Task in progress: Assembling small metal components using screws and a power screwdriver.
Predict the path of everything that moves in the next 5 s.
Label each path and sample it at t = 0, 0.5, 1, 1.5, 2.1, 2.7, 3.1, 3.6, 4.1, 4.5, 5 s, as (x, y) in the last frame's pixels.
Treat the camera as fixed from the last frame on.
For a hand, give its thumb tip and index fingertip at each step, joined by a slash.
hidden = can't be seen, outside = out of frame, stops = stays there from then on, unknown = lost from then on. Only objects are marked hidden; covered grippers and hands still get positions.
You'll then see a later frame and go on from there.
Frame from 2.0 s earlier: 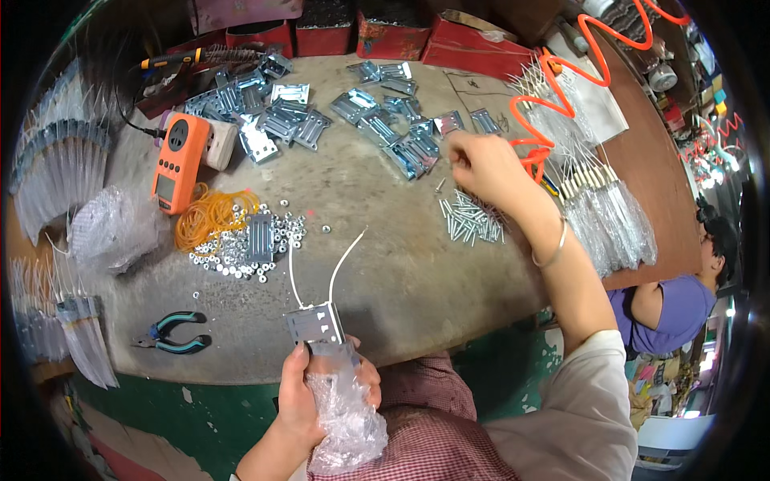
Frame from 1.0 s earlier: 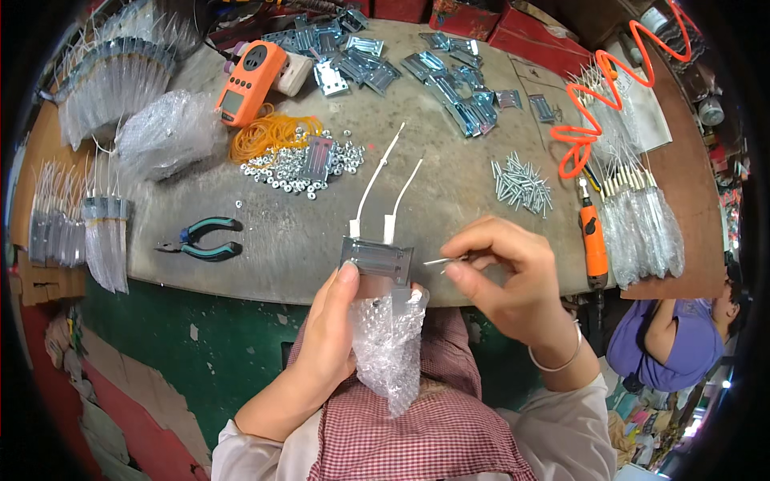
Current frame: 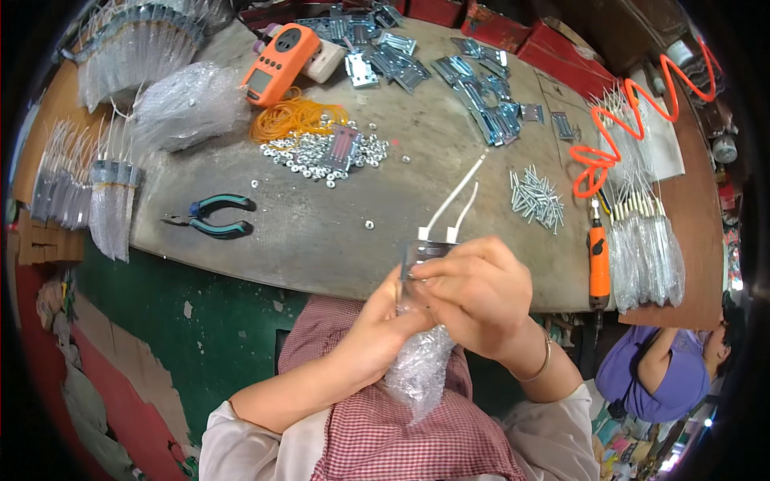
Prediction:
bubble-wrapped heating element with white wires: (423, 343) (445, 291) (438, 285) (440, 284) (435, 279) (432, 288) (433, 293) (438, 284) stops
orange power screwdriver: (598, 262) (598, 262) (598, 262) (598, 262) (598, 262) (598, 262) (608, 264) (540, 251) (533, 249) stops
ribbed metal bracket: (342, 147) (342, 147) (410, 215) (431, 225) (431, 220) (428, 226) (426, 229) (423, 234) stops
left hand: (434, 310)/(433, 262) (428, 282)/(423, 257) (400, 227)/(384, 212) (414, 212)/(414, 207) (421, 215)/(424, 196) (423, 281)/(410, 239) (418, 286)/(404, 245) (433, 289)/(421, 242) (435, 294)/(426, 244) stops
right hand: (431, 295)/(435, 286) (422, 306)/(469, 231) (429, 304)/(465, 233) (432, 302)/(465, 235) (427, 306)/(459, 235) (536, 279)/(565, 237) (588, 277)/(601, 260) (573, 243)/(564, 223) (561, 238)/(549, 220) (564, 238)/(551, 224) (564, 235)/(551, 214)

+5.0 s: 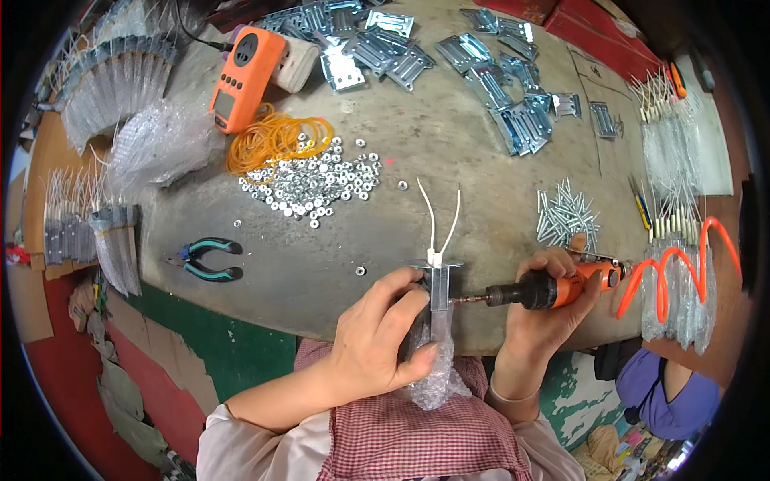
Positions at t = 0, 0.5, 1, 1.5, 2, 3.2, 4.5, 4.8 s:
bubble-wrapped heating element with white wires: (439, 334) (434, 338) (434, 338) (434, 338) (432, 328) (423, 341) (425, 349) (425, 349)
ribbed metal bracket: (426, 284) (422, 284) (422, 284) (422, 284) (416, 277) (408, 295) (422, 302) (422, 302)
small silver nut: (360, 271) (384, 286) (410, 302) (417, 308) (420, 306) hidden hidden hidden
left hand: (437, 344)/(422, 292) (355, 271)/(356, 262) (402, 308)/(399, 299) (410, 315)/(412, 303) (412, 312)/(414, 301) (426, 345)/(398, 290) (312, 237)/(309, 228) (344, 259)/(340, 254)
right hand: (594, 275)/(582, 244) (594, 274)/(583, 241) (595, 273)/(584, 243) (593, 276)/(582, 253) (592, 274)/(580, 252) (598, 279)/(587, 254) (584, 277)/(569, 255) (586, 272)/(570, 253)

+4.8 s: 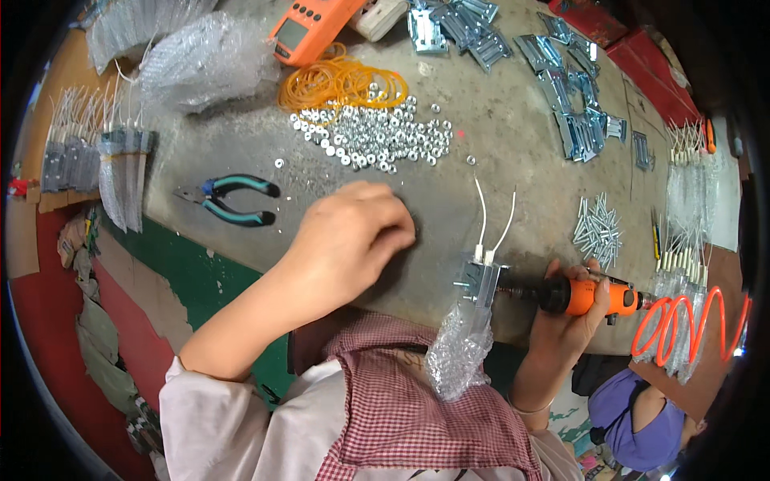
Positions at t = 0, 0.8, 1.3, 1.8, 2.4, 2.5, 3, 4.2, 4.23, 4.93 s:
bubble-wrapped heating element with white wires: (467, 327) (466, 335) (473, 325) (474, 327) (495, 319) (498, 314) (493, 307) (393, 370) (393, 339) (178, 238)
orange power screwdriver: (580, 296) (587, 285) (580, 281) (571, 277) (582, 283) (582, 281) (579, 274) (643, 315) stops
left hand: (395, 223)/(393, 217) (450, 292)/(449, 287) (466, 283)/(465, 272) (465, 297)/(459, 287) (473, 307)/(465, 295) (476, 309)/(468, 296) (471, 302)/(464, 288) (368, 328)/(440, 309) (366, 317)/(438, 294) (253, 275)/(286, 208)

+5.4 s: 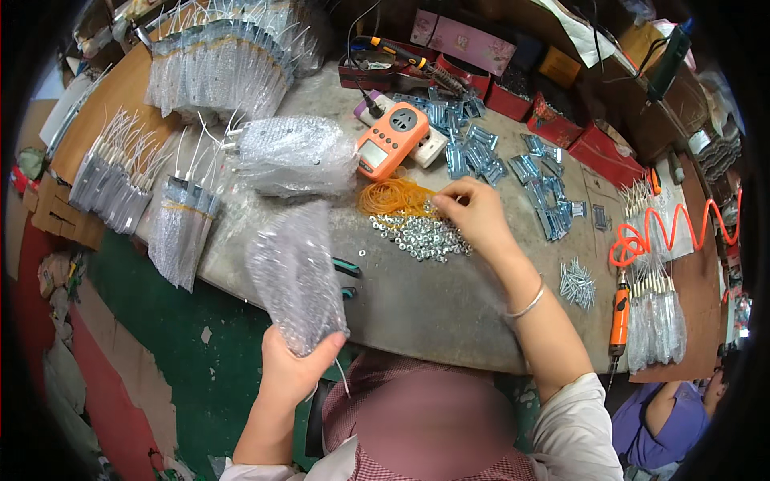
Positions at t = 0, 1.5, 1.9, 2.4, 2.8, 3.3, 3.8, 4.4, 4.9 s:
bubble-wrapped heating element with white wires: (298, 277) (398, 344) (399, 237) (159, 219) (175, 218) hidden hidden hidden hidden
bubble-wrapped heating element with white wires: hidden hidden (226, 162) (262, 136) (275, 140) (442, 303) (508, 320) (537, 357) (532, 378)
ribbed metal bracket: hidden hidden hidden hidden hidden (589, 219) (579, 217) (583, 311) (579, 350)
yellow rubber band: (431, 198) (430, 379) (399, 217) hidden hidden hidden hidden hidden hidden
left hand: (340, 334)/(330, 316) (386, 356)/(381, 318) (272, 282)/(214, 247) (176, 210)/(141, 168) (189, 226)/(153, 183) (395, 307)/(335, 210) (486, 317)/(469, 279) (511, 326)/(509, 326) (495, 363)/(485, 364)
right hand: (435, 202)/(439, 199) (437, 424)/(384, 333) (400, 278)/(383, 230) (289, 148)/(298, 106) (301, 163)/(319, 130) (402, 328)/(397, 301) (575, 221)/(579, 221) (536, 307)/(543, 300) (547, 341)/(550, 302)

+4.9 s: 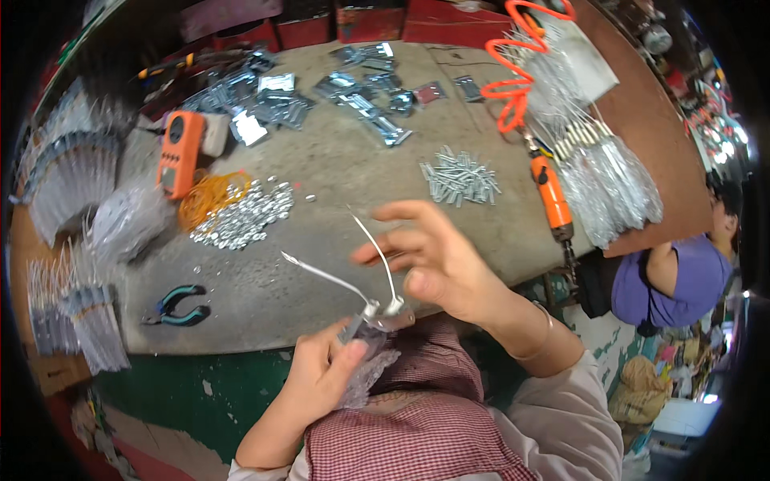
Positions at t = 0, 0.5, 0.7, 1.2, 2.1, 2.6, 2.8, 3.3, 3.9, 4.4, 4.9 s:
bubble-wrapped heating element with white wires: (365, 358) (349, 347) (354, 348) (348, 340) (355, 352) (349, 321) (368, 309) (374, 307) (376, 309) (375, 306) (368, 313)
ribbed metal bracket: (367, 327) (352, 298) (359, 302) (328, 287) (322, 294) (318, 255) (363, 237) (371, 233) (370, 244) (363, 234) (350, 250)
ribbed metal bracket: hidden hidden hidden hidden hidden hidden hidden (306, 231) (351, 251) (352, 242) (343, 260)
silver screws: hidden (494, 185) (492, 190) (468, 241) (337, 302) hidden hidden hidden hidden hidden hidden
left hand: (352, 333)/(366, 327) (292, 301)/(344, 299) (304, 307)/(355, 307) (314, 291)/(365, 300) (367, 318)/(378, 302) (356, 311)/(349, 281) (322, 232)/(312, 232) (279, 225)/(283, 208) (334, 245)/(330, 237) (355, 260)/(335, 233) (372, 308)/(346, 270)
right hand: (386, 293)/(375, 237) (504, 190)/(508, 179) (493, 201)/(500, 189) (460, 250)/(457, 239) (360, 310)/(348, 297) (357, 343)/(350, 251) (372, 321)/(384, 238) (380, 323)/(391, 244) (383, 315)/(394, 236) (377, 317)/(386, 239) (508, 238)/(518, 199)

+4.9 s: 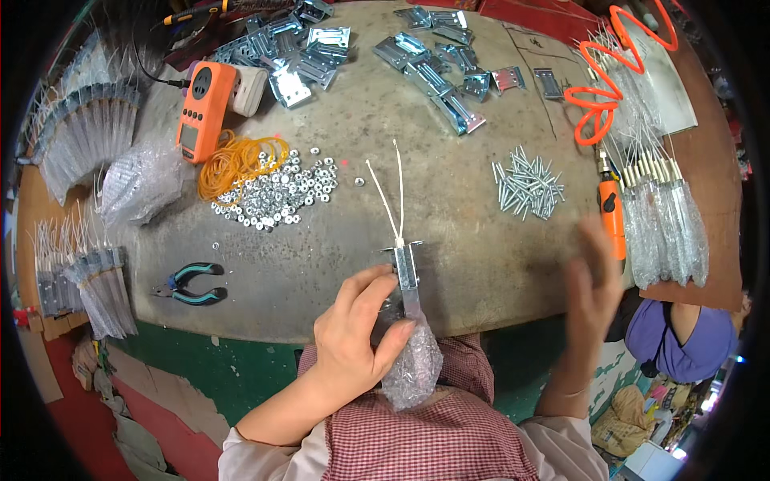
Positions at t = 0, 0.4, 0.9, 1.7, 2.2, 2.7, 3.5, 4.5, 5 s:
orange power screwdriver: (611, 216) (617, 217) (556, 264) (531, 254) (535, 253) (534, 251) (532, 251) (532, 261) (532, 262)
small silver nut: hidden hidden hidden hidden hidden (304, 237) (394, 289) (403, 299) hidden
left hand: (414, 320)/(394, 277) (415, 317)/(388, 270) (410, 319)/(389, 279) (419, 324)/(396, 278) (397, 310)/(382, 269) (295, 273)/(296, 243) (387, 294)/(385, 286) (396, 306)/(394, 297) (413, 332)/(380, 284)
right hand: (566, 267)/(586, 227) (609, 237)/(623, 212) (596, 254)/(581, 218) (566, 237)/(551, 215) (565, 233)/(551, 208) (563, 229)/(548, 207) (564, 231)/(551, 210) (570, 238)/(554, 223) (580, 239)/(556, 214)

